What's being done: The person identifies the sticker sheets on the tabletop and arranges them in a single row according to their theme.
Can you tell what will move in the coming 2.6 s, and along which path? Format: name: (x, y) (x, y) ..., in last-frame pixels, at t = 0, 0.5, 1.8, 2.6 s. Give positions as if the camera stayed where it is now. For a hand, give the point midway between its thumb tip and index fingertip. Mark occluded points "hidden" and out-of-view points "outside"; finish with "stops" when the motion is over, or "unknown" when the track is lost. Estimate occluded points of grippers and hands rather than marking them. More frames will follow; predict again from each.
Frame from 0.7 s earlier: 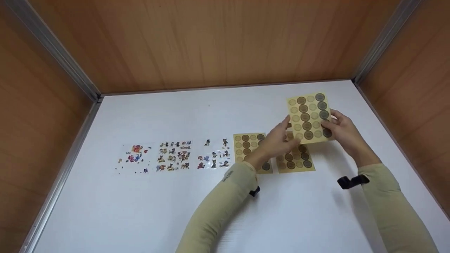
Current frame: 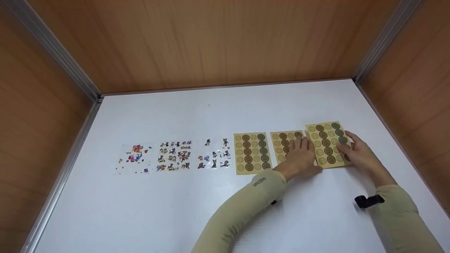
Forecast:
right hand: (338, 137) (342, 141) (328, 149) (330, 147)

